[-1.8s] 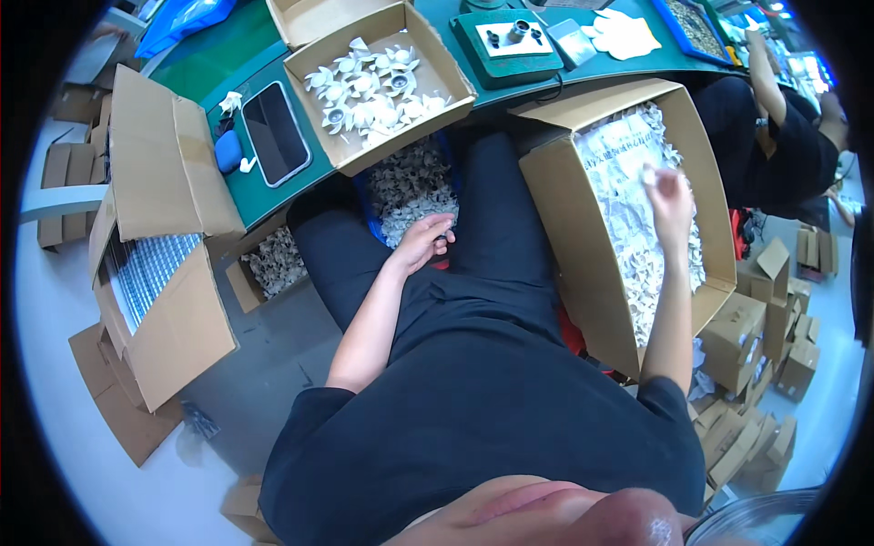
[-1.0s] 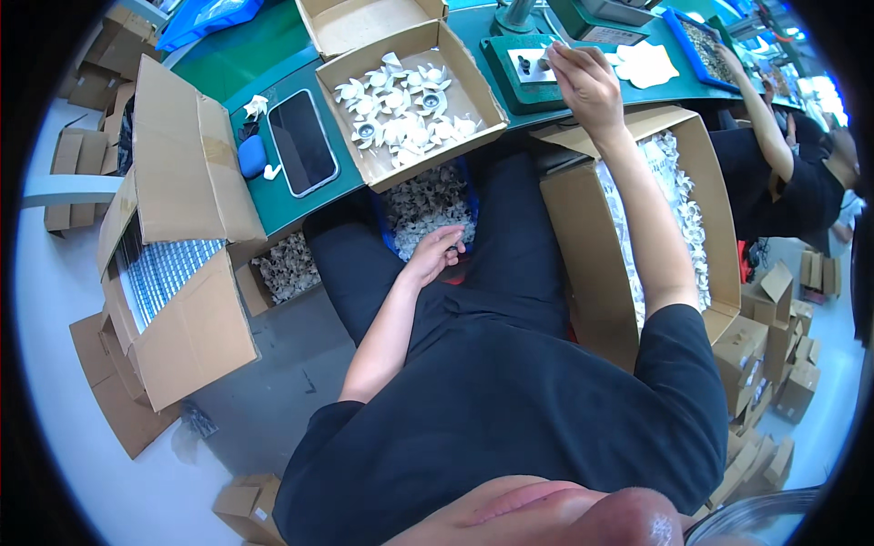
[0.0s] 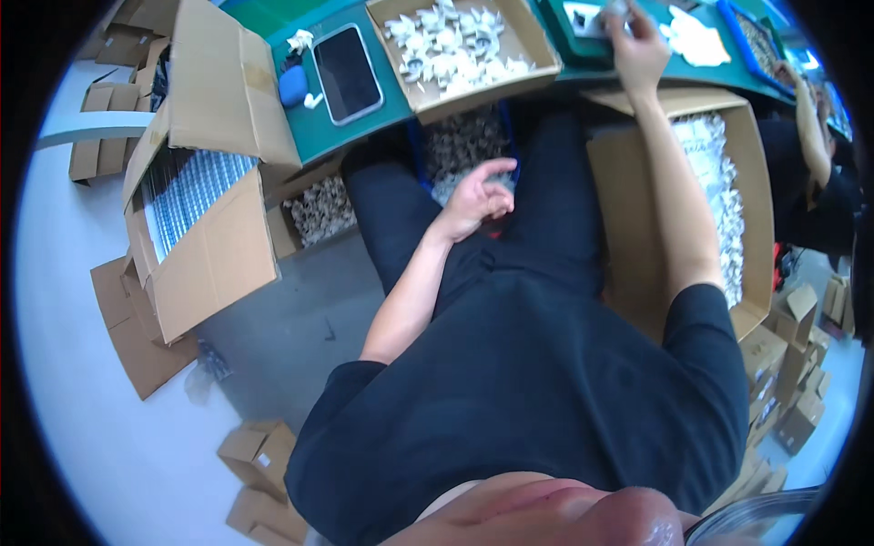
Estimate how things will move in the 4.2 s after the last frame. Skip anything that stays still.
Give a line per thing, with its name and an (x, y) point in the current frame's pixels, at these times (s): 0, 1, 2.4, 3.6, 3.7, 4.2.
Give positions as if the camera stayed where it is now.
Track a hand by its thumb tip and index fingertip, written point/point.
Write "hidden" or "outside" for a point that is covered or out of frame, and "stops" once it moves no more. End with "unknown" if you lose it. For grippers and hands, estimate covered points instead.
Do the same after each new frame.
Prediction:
white plastic fan impeller: hidden hidden (661, 272) (609, 20) (606, 20) (599, 25)
small metal ring: hidden (598, 66) (600, 20) (600, 20) (600, 20) hidden
left hand: (506, 200)/(511, 166) (496, 208)/(507, 176) (192, 148)/(186, 131) (201, 149)/(193, 136) (201, 148)/(192, 134) (200, 163)/(196, 151)
right hand: (602, 20)/(611, 6) (590, 79)/(587, 63) (664, 277)/(662, 261) (604, 9)/(608, 19) (603, 10)/(608, 20) (626, 12)/(619, 13)

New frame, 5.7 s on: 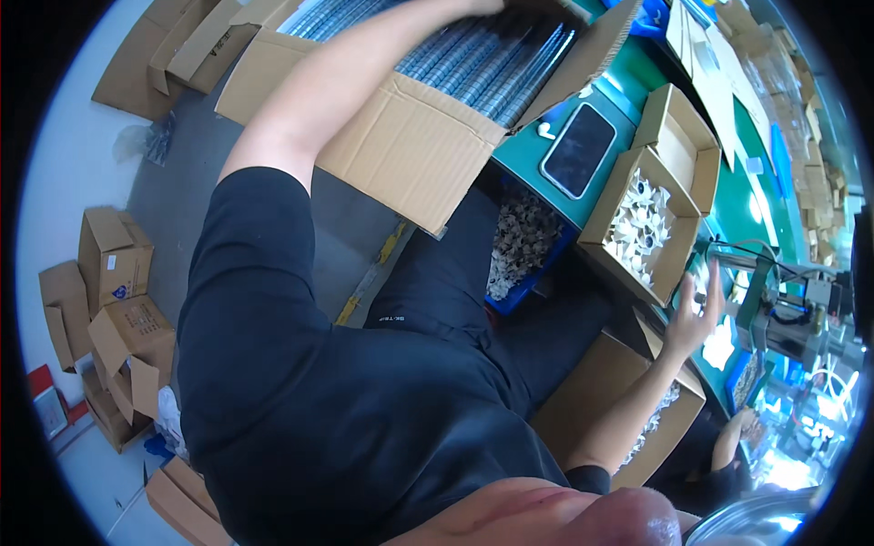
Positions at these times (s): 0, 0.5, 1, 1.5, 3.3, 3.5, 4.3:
left hand: outside (561, 17)/(552, 8) (562, 22)/(554, 13) (563, 19)/(557, 8) (541, 21)/(536, 14) (545, 21)/(537, 15) (556, 24)/(551, 33)
right hand: (693, 276)/(712, 266) (646, 256)/(649, 250) stops

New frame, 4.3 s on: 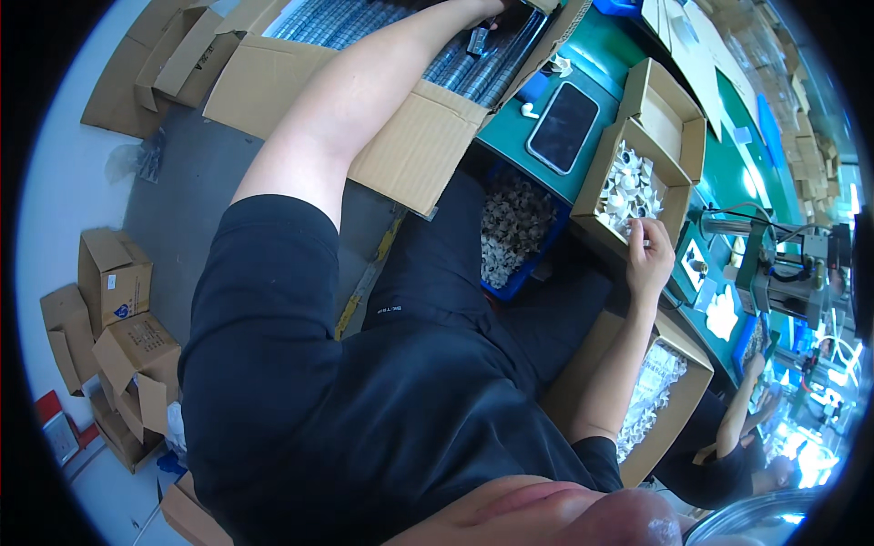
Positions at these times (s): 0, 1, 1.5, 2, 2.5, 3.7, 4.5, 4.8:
stack of metal rings: (478, 40) (388, 16) (547, 291) (488, 313) (482, 327) (480, 289) (479, 286) (488, 296)
white plastic fan impeller: hidden hidden hidden hidden hidden (697, 256) (679, 241) (698, 254)
small metal ring: hidden hidden (579, 275) hidden hidden (689, 252) hidden hidden
left hand: outside/(510, 9) outside/(424, 12) (588, 276)/(562, 302) (510, 289)/(517, 312) (504, 308)/(501, 330) (500, 270)/(501, 288) (498, 267)/(500, 283) (511, 278)/(509, 296)
right hand: (639, 222)/(636, 221) (629, 212)/(629, 211) (587, 302)/(591, 270) (699, 251)/(705, 247) (695, 271)/(697, 266) (709, 258)/(704, 246) (705, 246)/(706, 237) (694, 256)/(703, 251)

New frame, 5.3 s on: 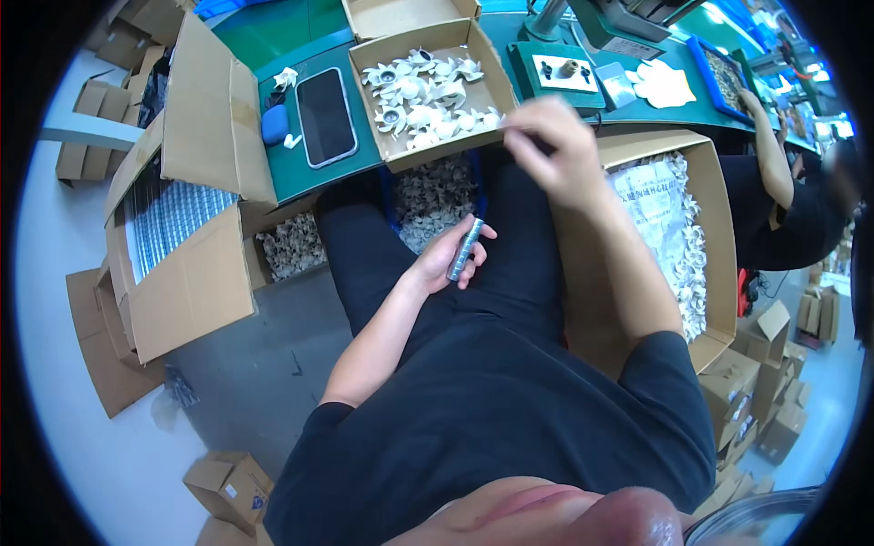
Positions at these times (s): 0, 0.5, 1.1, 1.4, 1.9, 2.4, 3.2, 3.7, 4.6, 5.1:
stack of metal rings: (466, 248) (475, 231) (432, 261) (437, 254) (432, 251) (420, 242) (424, 239) (437, 230) (465, 247) (446, 249)
white plastic fan impeller: hidden hidden hidden (645, 297) (627, 96) (575, 68) (576, 73) (556, 89) hidden hidden
small metal ring: hidden (585, 68) (573, 70) (567, 72) (567, 72) (567, 72) hidden hidden hidden hidden
left hand: (466, 214)/(488, 237) (482, 197)/(502, 224) (439, 234)/(453, 252) (444, 225)/(457, 243) (436, 222)/(451, 236) (417, 213)/(436, 224) (419, 213)/(438, 222) (433, 209)/(457, 220) (476, 225)/(496, 239) (453, 228)/(462, 240)
right hand: (507, 147)/(505, 118) (578, 69)/(585, 63) (660, 253)/(662, 242) (646, 296)/(653, 291) (640, 109)/(644, 102) (578, 71)/(577, 57) (599, 60)/(602, 52) (555, 91)/(571, 64) (581, 66)/(584, 63) (658, 186)/(664, 176)

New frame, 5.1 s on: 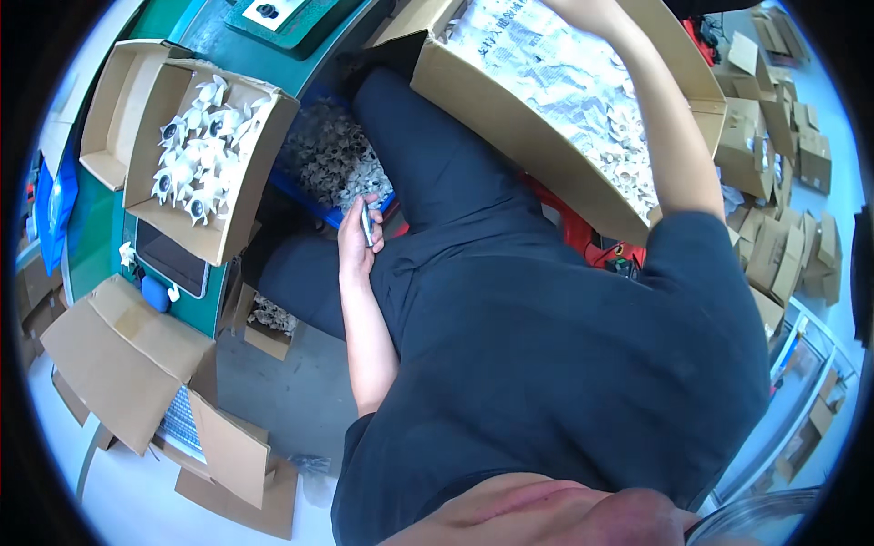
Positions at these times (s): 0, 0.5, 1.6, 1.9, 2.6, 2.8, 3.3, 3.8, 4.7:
stack of metal rings: (366, 222) (368, 217) (364, 219) (363, 223) (363, 222) (364, 218) (365, 224) (364, 217) (342, 205)
white plastic fan impeller: hidden hidden (561, 38) outside outside outside outside outside hidden
left hand: (354, 201)/(372, 200) (359, 188)/(375, 189) (352, 191)/(368, 191) (348, 199)/(365, 198) (348, 196)/(365, 196) (351, 193)/(369, 194) (350, 196)/(366, 196) (345, 196)/(363, 193) (327, 178)/(369, 165)
right hand: outside (597, 160)/(594, 143) (564, 21)/(547, 19) outside outside outside outside outside outside

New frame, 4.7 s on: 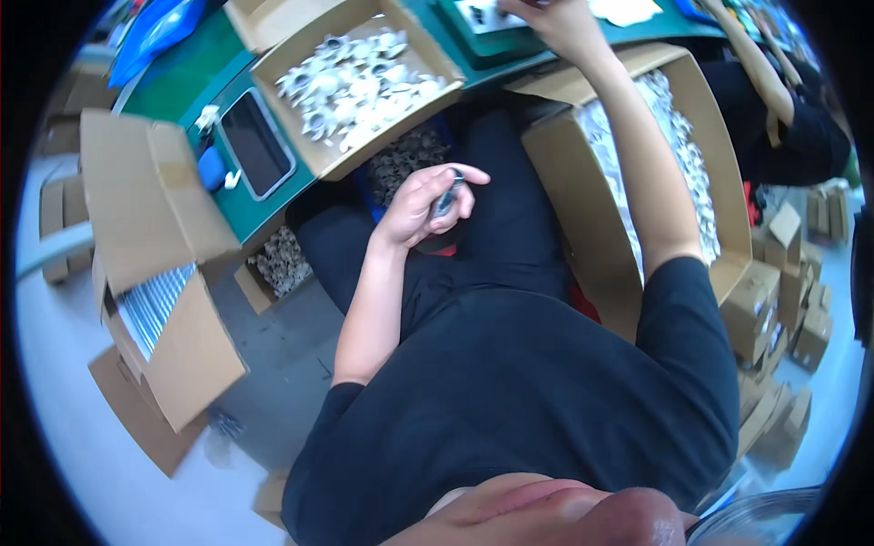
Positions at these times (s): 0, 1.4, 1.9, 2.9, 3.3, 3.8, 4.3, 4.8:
stack of metal rings: (445, 198) hidden (423, 221) (429, 219) (434, 205) (446, 204) (426, 230) (434, 221)
right hand: outside/(514, 0) (549, 1)/outside (511, 9)/outside (514, 1)/outside (451, 166)/(433, 129) (508, 1)/outside (671, 76)/(673, 67) (677, 159)/(680, 149)

